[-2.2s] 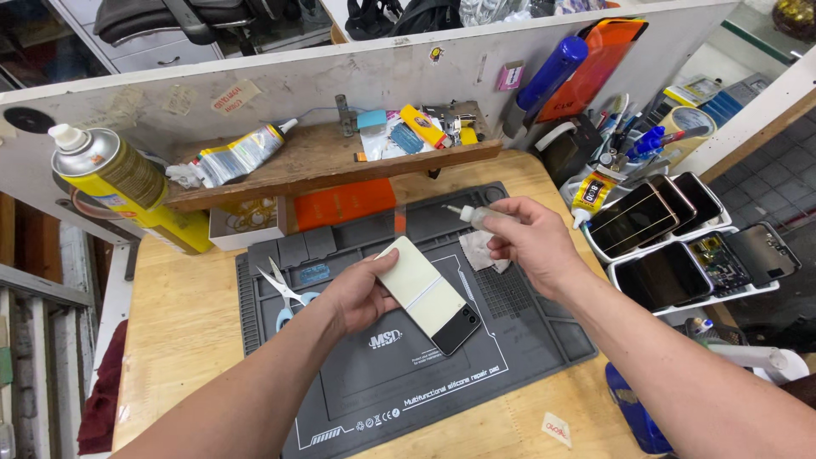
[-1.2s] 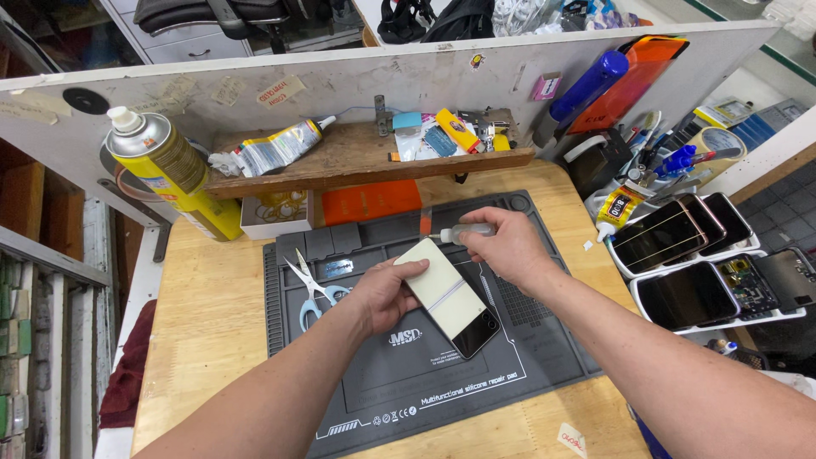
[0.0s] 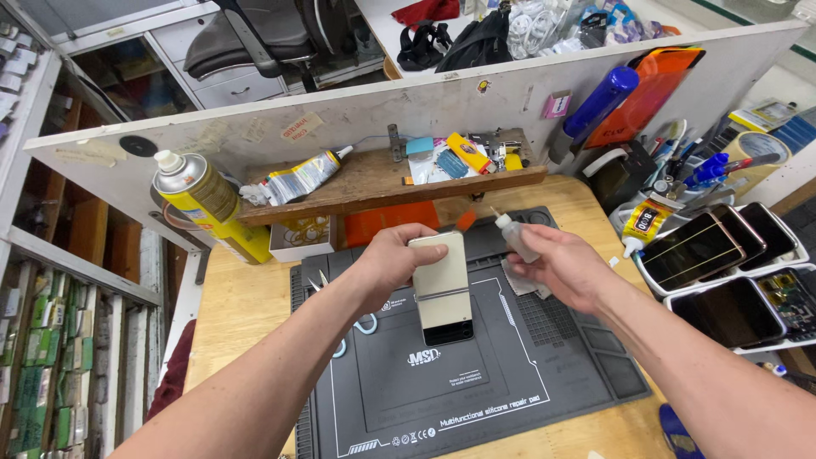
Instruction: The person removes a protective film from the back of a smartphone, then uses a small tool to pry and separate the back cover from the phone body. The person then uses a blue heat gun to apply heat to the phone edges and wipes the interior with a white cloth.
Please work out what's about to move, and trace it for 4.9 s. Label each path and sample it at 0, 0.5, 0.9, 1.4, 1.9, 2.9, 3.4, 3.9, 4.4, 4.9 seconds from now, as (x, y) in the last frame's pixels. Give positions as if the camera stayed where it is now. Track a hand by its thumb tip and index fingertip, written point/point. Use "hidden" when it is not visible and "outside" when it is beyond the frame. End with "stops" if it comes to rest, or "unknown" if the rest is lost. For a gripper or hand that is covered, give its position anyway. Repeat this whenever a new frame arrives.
cream flip smartphone: (442, 289) (445, 291) (444, 289) (463, 304) (457, 304) (454, 300) (455, 303) stops
phone back cover, cream with gray inside: (439, 263) (444, 263) (444, 259) (472, 275) (464, 275) (457, 268) (458, 271) stops
small clear dropper bottle: (516, 237) (500, 231) (487, 231) stops
thin metal pry tool with orange end: (464, 223) (469, 225) (470, 222) (495, 242) (491, 249) (485, 252) (486, 261) (488, 277) (486, 286) (483, 289)
left hand: (445, 248)/(445, 246) (450, 247)/(448, 250) (442, 220)/(451, 238) (482, 239)/(477, 257) (477, 242)/(465, 254) (471, 255)/(458, 246) (469, 257)/(455, 254) (469, 301)/(459, 292) stops
right hand: (526, 231)/(509, 234) (495, 245)/(499, 220) (498, 249)/(504, 210) (501, 244)/(500, 231) (494, 251)/(492, 249) (486, 253)/(485, 253) (488, 257)/(488, 258) (492, 266)/(490, 268) (487, 279)/(487, 279) (485, 280)/(485, 281)

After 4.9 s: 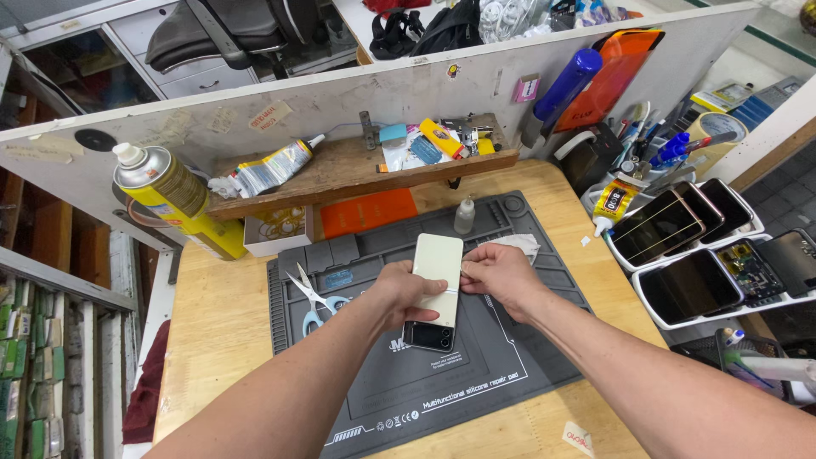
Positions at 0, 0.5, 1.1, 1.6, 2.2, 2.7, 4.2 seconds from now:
right hand: (462, 264)/(463, 266) (464, 266)/(463, 268) (465, 262)/(462, 265) (457, 263)/(459, 269) (457, 271)/(459, 279) (457, 276)/(461, 283) (459, 268)/(460, 273)

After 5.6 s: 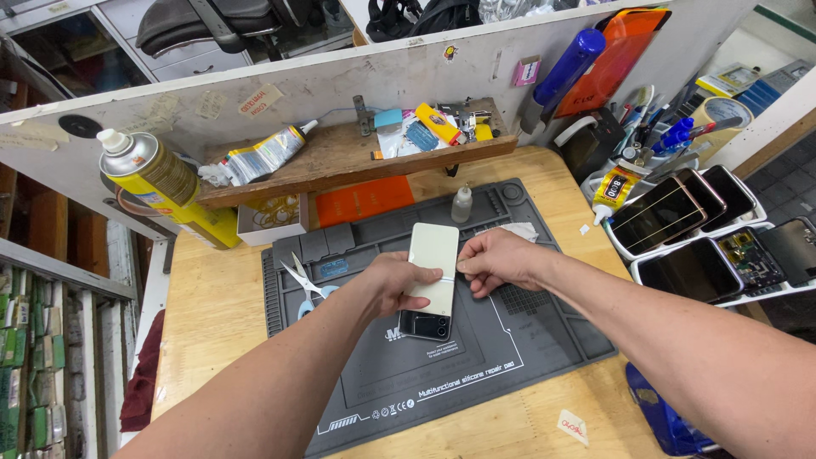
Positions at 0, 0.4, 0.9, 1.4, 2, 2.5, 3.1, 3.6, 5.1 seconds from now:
phone back cover, cream with gray inside: (433, 250) (425, 246) (404, 248) (403, 244) (403, 246) (402, 246) (403, 247) (412, 249) (420, 247)
small clear dropper bottle: (462, 204) (462, 204) (460, 202) (466, 255) (461, 259) (466, 249) (458, 197) stops
thin metal pry tool with orange end: (458, 272) (458, 261) (447, 246) (442, 241) (444, 241) (439, 243) (446, 244) (444, 262) (448, 269)
left hand: (440, 274)/(435, 268) (434, 268)/(432, 264) (414, 263)/(419, 263) (417, 261)/(419, 261) (418, 262)/(419, 265) (418, 263)/(419, 267) (421, 266)/(422, 265) (427, 271)/(424, 270) (431, 269)/(429, 266)
right hand: (459, 267)/(462, 270) (463, 252)/(459, 247) (455, 212)/(470, 187) (461, 266)/(466, 243) (465, 273)/(466, 252) (468, 262)/(472, 234) (463, 214)/(472, 179) (447, 254)/(447, 255) (447, 258)/(445, 262)

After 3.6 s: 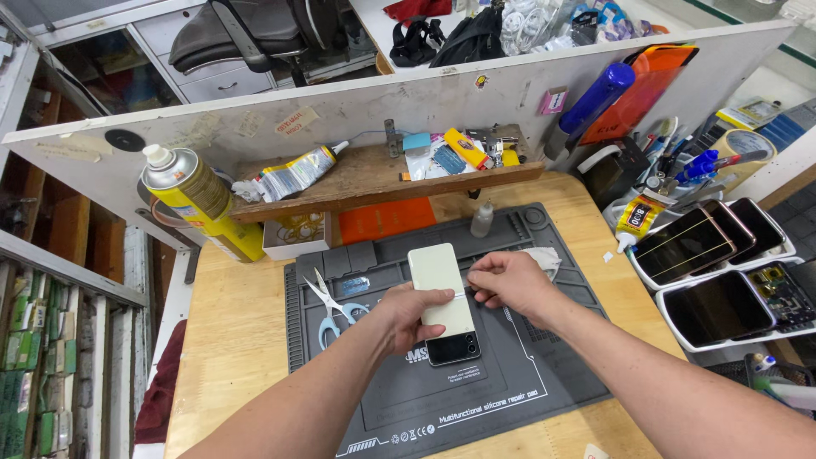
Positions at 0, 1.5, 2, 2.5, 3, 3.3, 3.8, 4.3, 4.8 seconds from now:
cream flip smartphone: (444, 302) (446, 299) (446, 298) (447, 298) (445, 299) (446, 297) (447, 293) (450, 279) (450, 284)
phone back cover, cream with gray inside: (435, 270) (443, 268) (442, 267) (442, 267) (442, 268) (440, 266) (452, 260) (475, 273) (477, 281)
thin metal pry tool with orange end: (467, 284) (471, 292) (472, 291) (471, 291) (471, 292) (470, 290) (479, 275) (505, 265) (508, 268)
left hand: (450, 293)/(446, 291) (453, 291)/(450, 288) (452, 291)/(448, 290) (453, 291)/(450, 289) (451, 292)/(448, 289) (447, 290)/(449, 289) (452, 279)/(454, 274) (430, 293)/(446, 277) (446, 288)/(456, 268)
right hand: (471, 277)/(470, 277) (470, 280)/(468, 284) (470, 284)/(469, 288) (471, 282)/(470, 287) (469, 285)/(469, 291) (470, 282)/(469, 287) (479, 269)/(479, 274) (509, 268)/(505, 266) (508, 273)/(504, 271)

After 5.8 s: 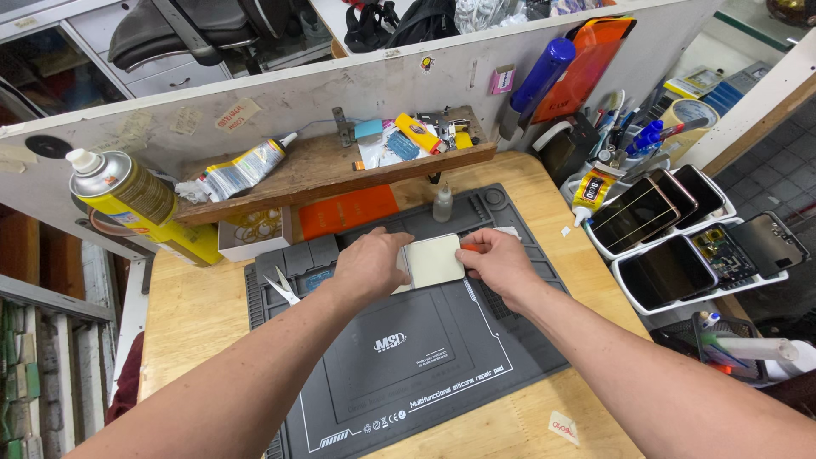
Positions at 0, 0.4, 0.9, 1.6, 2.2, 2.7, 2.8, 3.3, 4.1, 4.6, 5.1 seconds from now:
cream flip smartphone: (408, 268) (403, 276) (396, 283) (390, 289) (390, 291) (392, 291) stops
left hand: (406, 283)/(407, 242) (407, 294)/(395, 254) (413, 306)/(397, 258) (408, 309)/(396, 278) stops
right hand: (457, 254)/(456, 249) (451, 253)/(453, 252) (451, 254)/(453, 251) (448, 258)/(450, 254) (449, 259)/(449, 252) (450, 258)/(450, 252) (449, 258)/(450, 252) (449, 258)/(449, 251) (445, 261)/(446, 250) (443, 263)/(444, 251) (450, 265)/(453, 256)

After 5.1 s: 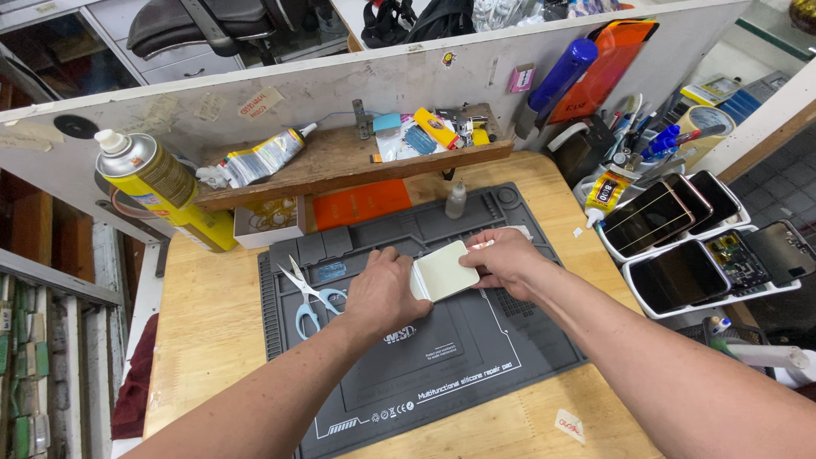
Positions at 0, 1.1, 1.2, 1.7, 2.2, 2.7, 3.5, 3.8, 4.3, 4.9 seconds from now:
cream flip smartphone: (418, 280) (422, 299) stops
phone back cover, cream with gray inside: (447, 270) (445, 249) (436, 242) (423, 251) (410, 266) (412, 268) (408, 280) (399, 256) (402, 262) (338, 285)
thin metal pry tool with orange end: (481, 245) hidden hidden (533, 265) stops
blue handheld electric tool with metal tip: (561, 77) (561, 77) (561, 77) (561, 77) (561, 77) (561, 77) (558, 75) (676, 34) (508, 339) (515, 344)
left hand: (422, 306)/(407, 272) (426, 249)/(428, 251) (415, 248)/(416, 246) (395, 256)/(402, 261) (383, 244)/(395, 264) (383, 257)/(400, 267) (402, 268)/(418, 262) (384, 240)/(408, 223) (359, 216)/(416, 230) (330, 269)/(330, 259)
right hand: (462, 260)/(465, 251) (478, 248)/(470, 247) (480, 242)/(473, 243) (522, 230)/(534, 228) (421, 271)/(421, 260) (432, 257)/(428, 251) (549, 55)/(574, 58) (710, 1)/outside (507, 312)/(476, 316) (483, 295)/(472, 298)

